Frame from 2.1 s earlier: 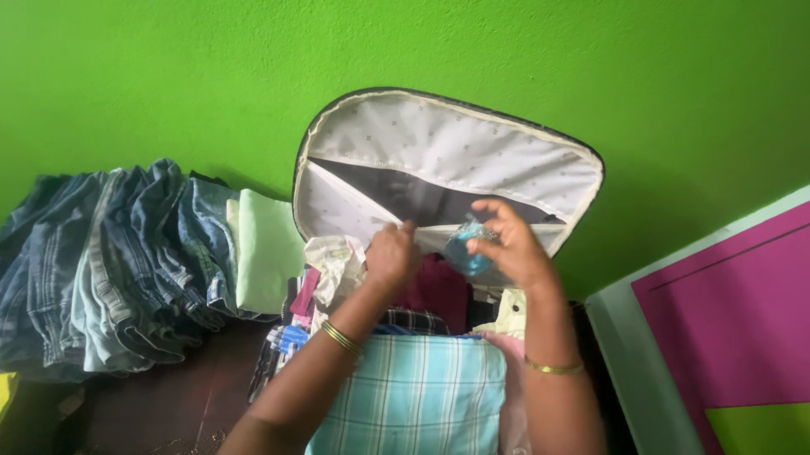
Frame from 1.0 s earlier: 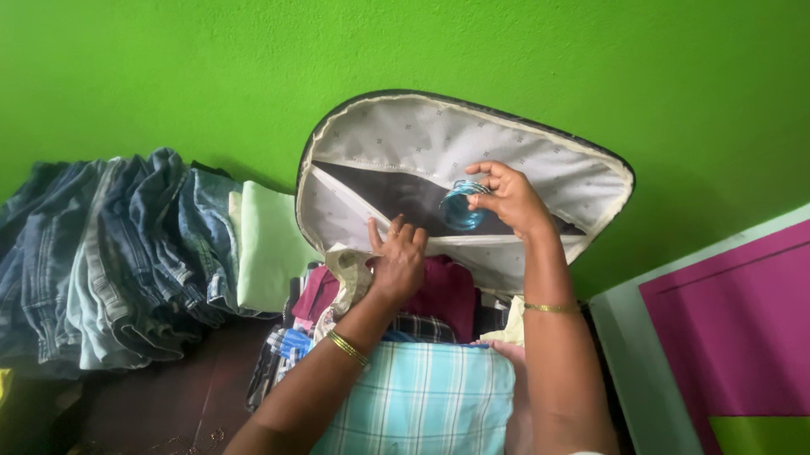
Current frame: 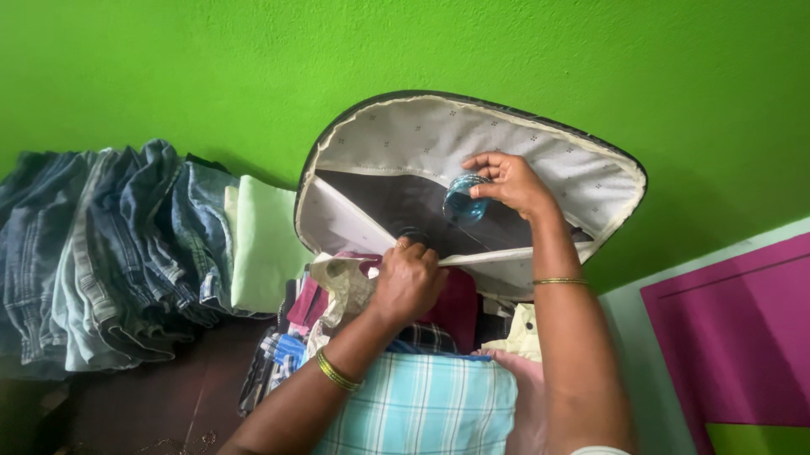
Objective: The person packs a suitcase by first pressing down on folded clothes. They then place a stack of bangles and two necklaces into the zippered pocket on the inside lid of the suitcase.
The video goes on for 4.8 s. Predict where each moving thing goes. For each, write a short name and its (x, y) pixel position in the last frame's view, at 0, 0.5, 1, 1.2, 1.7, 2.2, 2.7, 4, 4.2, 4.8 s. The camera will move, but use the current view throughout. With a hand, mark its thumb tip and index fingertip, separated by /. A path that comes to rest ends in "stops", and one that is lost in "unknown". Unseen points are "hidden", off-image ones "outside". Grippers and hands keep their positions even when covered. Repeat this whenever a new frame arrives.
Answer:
stack of blue bangles: (466, 200) (468, 220) (459, 232) (460, 233) (462, 238) (467, 242) hidden (466, 275) (466, 275) hidden
suitcase lid with zippered pocket: (462, 192) (466, 200) (465, 196) (464, 195) (466, 195) (467, 197) (466, 198) (478, 226) (477, 225) (471, 216)
left hand: (442, 271)/(431, 268) (434, 267)/(433, 267) (436, 263)/(438, 255) (432, 262)/(436, 254) (434, 258)/(439, 244) (433, 256)/(438, 245) (430, 257)/(434, 246) (389, 205)/(432, 165) (391, 205)/(430, 166) (313, 279)/(328, 240)
right hand: (473, 194)/(465, 167) (475, 219)/(459, 195) (473, 237)/(456, 213) (474, 242)/(457, 220) (480, 249)/(458, 229) (483, 251)/(462, 239) (491, 243)/(479, 244) (433, 326)/(436, 294) (414, 324)/(432, 293) (428, 271)/(440, 249)

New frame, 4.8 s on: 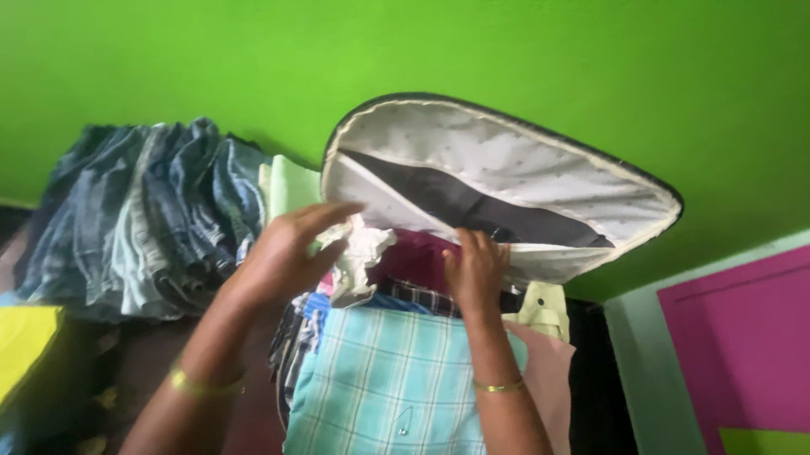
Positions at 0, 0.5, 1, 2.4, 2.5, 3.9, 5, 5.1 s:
suitcase lid with zippered pocket: (491, 196) (452, 164) (448, 169) (438, 187) stops
thin beaded necklace with gold pendant: hidden (79, 419) (79, 419) (148, 417) (154, 410) outside (241, 329) (255, 309)
left hand: (335, 246)/(351, 209) (169, 412)/(162, 381) (155, 417)/(149, 384) (127, 433)/(116, 398) (132, 417)/(121, 387) (87, 422)/(86, 404) (90, 281)/(79, 266) (83, 269)/(69, 255)
right hand: (446, 251)/(458, 230) (444, 201)/(452, 179) (435, 203)/(446, 165) (140, 394)/(102, 354) (144, 396)/(107, 356) (135, 421)/(102, 367) (363, 340)/(362, 356) (412, 331)/(408, 344)

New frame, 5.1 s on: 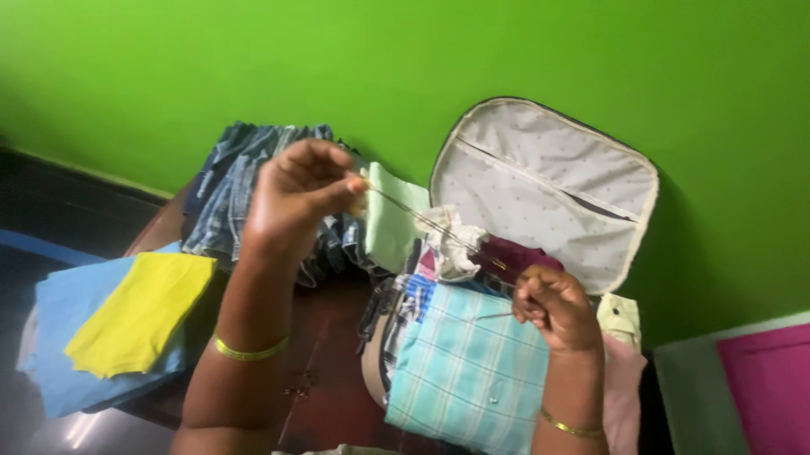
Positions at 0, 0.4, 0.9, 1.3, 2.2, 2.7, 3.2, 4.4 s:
thin beaded necklace with gold pendant: (437, 234) (477, 243) (526, 289) (514, 300) (495, 302) (508, 290) (565, 256) (569, 222)
left hand: (355, 178)/(348, 169) (359, 198)/(351, 186) (399, 300)/(407, 288) (407, 346)/(415, 335) (418, 355)/(420, 336) (522, 260)/(519, 221) (614, 213)/(630, 189) (466, 252)/(518, 286)
right hand: (534, 284)/(526, 299) (666, 293)/(647, 289) (700, 252)/(679, 238) (631, 239)/(624, 236) (584, 231)/(580, 233) (589, 219)/(580, 215) (621, 152)/(621, 143) (678, 96)/(673, 99)

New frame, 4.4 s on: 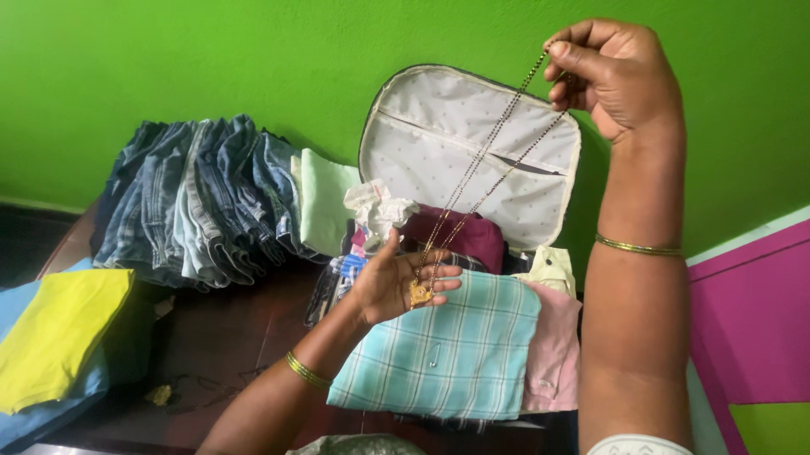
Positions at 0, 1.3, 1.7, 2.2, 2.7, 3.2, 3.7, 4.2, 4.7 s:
suitcase lid with zippered pocket: (470, 155) (470, 155) (470, 155) (470, 155) (470, 155) (470, 155) (474, 148) (476, 148) (487, 146)
thin beaded necklace with gold pendant: (481, 183) (433, 261) (427, 267) (418, 256) (454, 256) (477, 220) (492, 191) (503, 188) (514, 164)
left hand: (390, 228)/(448, 254) (416, 237)/(452, 228) (416, 238)/(442, 232) (405, 226)/(437, 210) (431, 222)/(454, 189) (439, 170)/(435, 158) (443, 158)/(449, 137) (445, 165)/(450, 154) (446, 183)/(457, 168)
right hand: (557, 45)/(554, 49) (459, 198)/(451, 191) (432, 243)/(427, 238) (461, 243)/(455, 220) (481, 241)/(435, 219) (498, 207)/(479, 198) (519, 174)/(493, 168) (526, 172)/(503, 165) (537, 144)/(514, 141)

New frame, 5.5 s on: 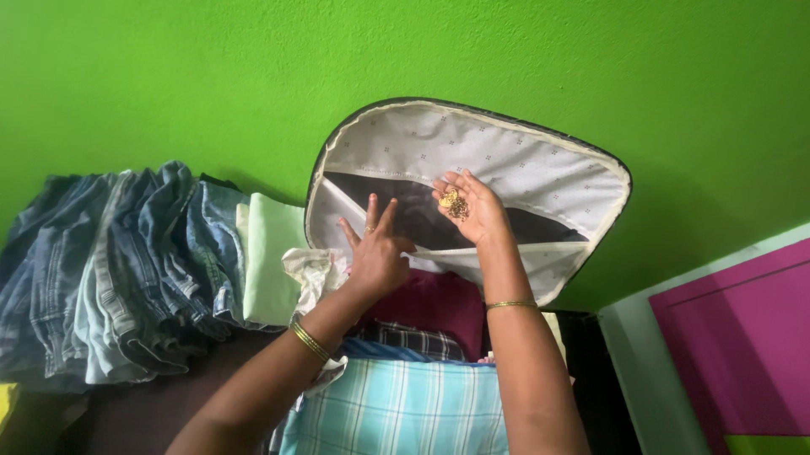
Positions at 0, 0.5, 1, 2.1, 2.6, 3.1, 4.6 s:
suitcase lid with zippered pocket: (466, 202) (463, 201) (455, 197) (407, 219) stops
crumpled white paper: (316, 276) (316, 276) (316, 276) (316, 276) (297, 294) outside hidden
left hand: (398, 264)/(410, 257) (399, 262)/(412, 253) (400, 244)/(412, 231) (366, 229)/(351, 184) (265, 343)/(253, 313) outside outside
right hand: (468, 171)/(448, 176) (465, 171)/(440, 173) (446, 224)/(447, 209) (405, 252)/(410, 219) (331, 287)/(326, 251) (241, 320)/(232, 281) (203, 392)/(196, 348)

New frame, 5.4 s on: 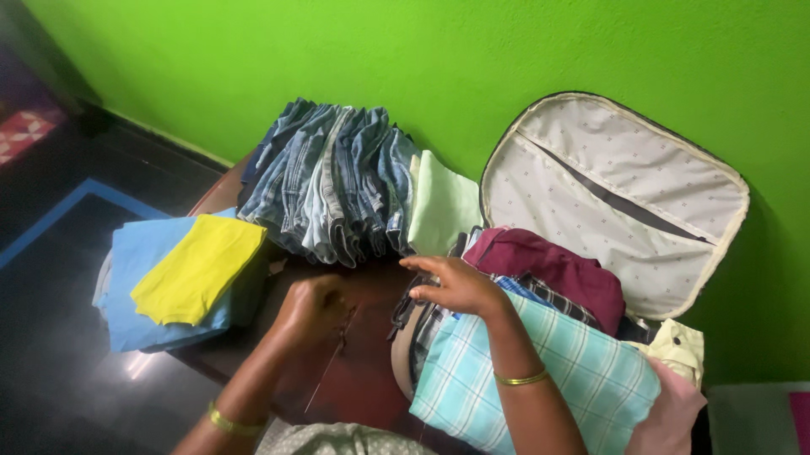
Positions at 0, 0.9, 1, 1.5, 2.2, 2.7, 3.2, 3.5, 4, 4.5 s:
black beaded necklace with round gold pendant: (342, 326) (503, 216) (520, 232) (563, 289) (549, 339) (561, 320) (604, 280) (637, 256) (677, 252) (673, 255)
left hand: (342, 300)/(346, 297) (497, 166)/(498, 160) (485, 152)/(484, 148) (459, 193)/(459, 191) (439, 284)/(449, 287) (510, 296)/(509, 266) (646, 239)/(661, 205) (612, 285)/(634, 282) (527, 264)/(593, 296) (498, 248)/(572, 275)
right hand: (414, 295)/(404, 261) (536, 259)/(523, 265) (559, 290)/(549, 297) (769, 425)/(758, 384) (682, 362)/(665, 339) (664, 300)/(632, 280) (694, 200)/(669, 206) (754, 159)/(725, 168) outside outside

